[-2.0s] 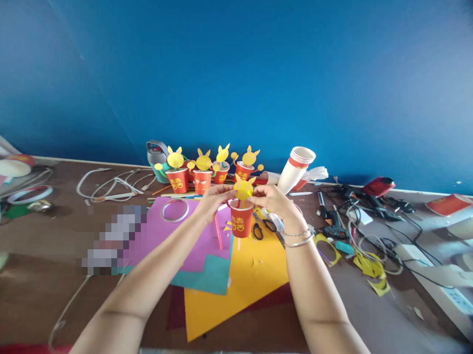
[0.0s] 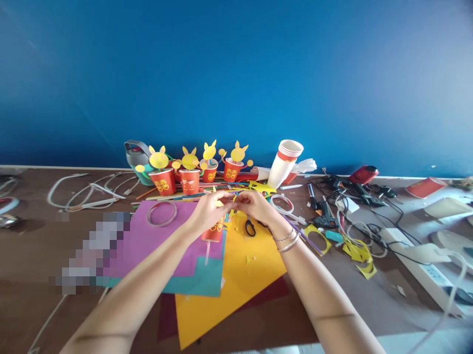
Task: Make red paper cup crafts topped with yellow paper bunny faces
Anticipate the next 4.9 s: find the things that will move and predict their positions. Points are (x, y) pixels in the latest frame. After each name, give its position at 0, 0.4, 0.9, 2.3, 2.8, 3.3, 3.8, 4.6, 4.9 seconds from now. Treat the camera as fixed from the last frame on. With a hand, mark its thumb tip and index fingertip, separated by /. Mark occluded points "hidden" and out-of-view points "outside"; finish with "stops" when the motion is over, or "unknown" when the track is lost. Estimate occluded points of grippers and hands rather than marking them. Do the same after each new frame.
small white tape roll: (282, 205) (274, 197) (263, 187) (238, 188) (238, 188) (237, 189) (235, 194) stops
small yellow paper circle: (235, 199) hidden hidden hidden hidden hidden (225, 197) (226, 202) (227, 204)
left hand: (236, 202)/(236, 199) (238, 210)/(247, 208) (230, 196)/(233, 197) (233, 200)/(239, 199) (231, 200)/(238, 197) (229, 196)/(232, 196) (225, 197)/(227, 197) (224, 200)/(230, 202) (223, 202)/(232, 205)
right hand: (229, 206)/(233, 208) (270, 202)/(266, 204) (265, 194)/(265, 196) (237, 199)/(232, 194) (235, 199)/(231, 196) (231, 201)/(230, 199) (230, 202)/(226, 202) stops

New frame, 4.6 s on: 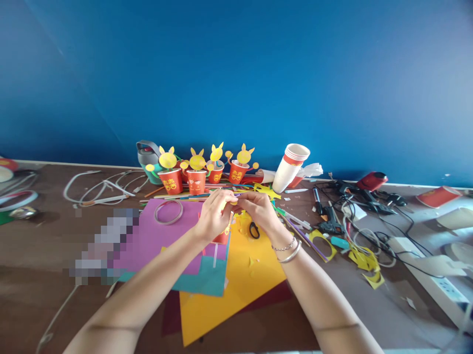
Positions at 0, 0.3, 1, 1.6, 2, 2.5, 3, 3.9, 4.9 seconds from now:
small white tape roll: (241, 197) (242, 197) (239, 189) (266, 185) (271, 192) (281, 205) stops
small yellow paper circle: (233, 203) (233, 204) (233, 197) (233, 191) (234, 194) (237, 195) stops
left hand: (231, 200)/(236, 203) (230, 203)/(238, 206) (230, 202)/(238, 202) (234, 190)/(231, 191) (236, 194)/(234, 195) (234, 193)/(233, 194) (241, 198)/(242, 196) (242, 199)/(240, 193) (241, 198)/(240, 203)
right hand: (236, 201)/(235, 204) (238, 201)/(236, 204) (236, 197)/(233, 198) (268, 192)/(263, 192) (249, 192)/(247, 196) (242, 197)/(240, 200) (240, 196)/(241, 200) (239, 195)/(241, 201) (241, 191)/(241, 193)

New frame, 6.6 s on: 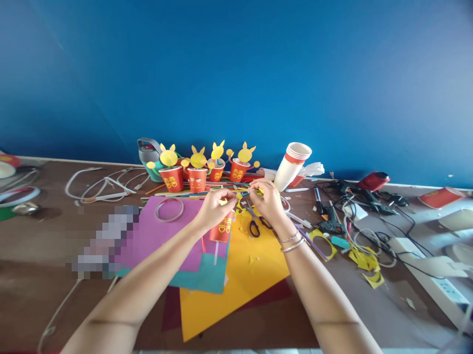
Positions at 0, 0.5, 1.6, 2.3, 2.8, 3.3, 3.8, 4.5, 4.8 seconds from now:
red paper cup with yellow bunny face: (220, 228) (220, 228) (223, 232) (224, 233) (225, 235) (222, 233) (219, 229) (212, 227) (210, 227)
left hand: (239, 200)/(237, 203) (233, 196)/(231, 199) (230, 204)/(229, 200) (233, 206)/(233, 208) (233, 202)/(235, 207) (232, 196)/(229, 201) (226, 191)/(225, 192) (217, 200)/(216, 199) (216, 197)/(213, 202)
right hand: (250, 189)/(250, 195) (239, 196)/(237, 196) (239, 197)/(239, 200) (240, 200)/(238, 203) (239, 198)/(237, 203) (246, 190)/(241, 187) (258, 200)/(253, 201) (253, 229)/(249, 229) (254, 229)/(250, 229)

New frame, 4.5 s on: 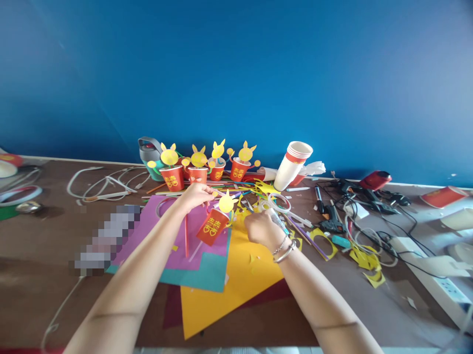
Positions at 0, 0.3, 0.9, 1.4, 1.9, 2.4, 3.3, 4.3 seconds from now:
small white tape roll: (281, 203) (281, 203) (281, 203) (281, 203) (281, 203) (281, 203) (253, 183) (242, 184)
left hand: (217, 199)/(217, 198) (217, 196)/(213, 201) (216, 200)/(218, 197) (218, 188)/(220, 182) (231, 198)/(235, 195) (238, 195)/(239, 195) (244, 206)/(247, 208) (236, 194)/(236, 194)
right hand: (254, 228)/(250, 228) (255, 228)/(250, 228) (252, 228)/(247, 227) (250, 234)/(247, 229) (248, 227)/(246, 226) (240, 195)/(236, 200) (253, 191)/(255, 195) (242, 194)/(240, 198)

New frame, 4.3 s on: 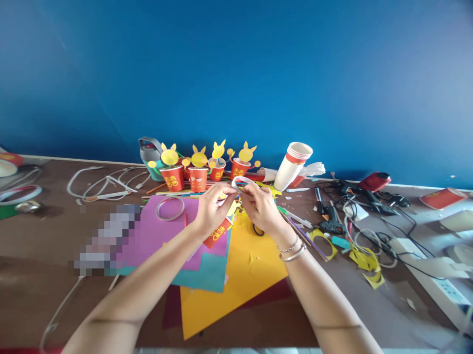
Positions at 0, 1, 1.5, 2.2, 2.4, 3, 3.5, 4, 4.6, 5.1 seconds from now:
small white tape roll: (243, 185) (262, 182) (284, 204) stops
small yellow paper circle: hidden (226, 183) (233, 188) (239, 191) (239, 191) (240, 194) (244, 196) (242, 195) (239, 192) (238, 192)
left hand: (236, 195)/(237, 195) (230, 186)/(224, 187) (237, 189)/(231, 192) (240, 192)/(238, 194) (241, 193)/(238, 195) (244, 196)/(241, 197) (246, 197)/(240, 197) (246, 198)/(243, 202) (246, 195)/(241, 200) (243, 195)/(240, 200)
right hand: (242, 195)/(240, 199) (262, 189)/(259, 192) (241, 190)/(241, 194) (240, 193)/(241, 197) (241, 194)/(241, 198) (243, 196)/(245, 199) (244, 196)/(245, 200) (243, 193)/(244, 200) stops

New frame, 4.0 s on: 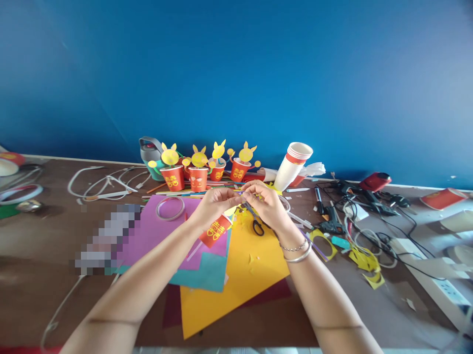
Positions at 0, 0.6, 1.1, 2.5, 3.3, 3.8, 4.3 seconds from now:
red paper cup with yellow bunny face: (215, 231) (215, 231) (215, 231) (215, 231) (215, 231) (214, 230) (232, 210)
small yellow paper circle: (242, 195) (239, 192) (238, 192) (239, 193) (243, 191) (250, 185) (253, 186)
left hand: (246, 198)/(243, 202) (246, 195)/(241, 199) (244, 195)/(240, 200) (236, 197)/(238, 202) (237, 197)/(235, 199) (230, 219)/(222, 189) (237, 199)/(231, 177)
right hand: (243, 193)/(245, 200) (243, 190)/(244, 198) (243, 190)/(243, 198) (242, 195)/(240, 198) (244, 196)/(242, 194) (254, 186)/(252, 190) (255, 186)/(253, 188)

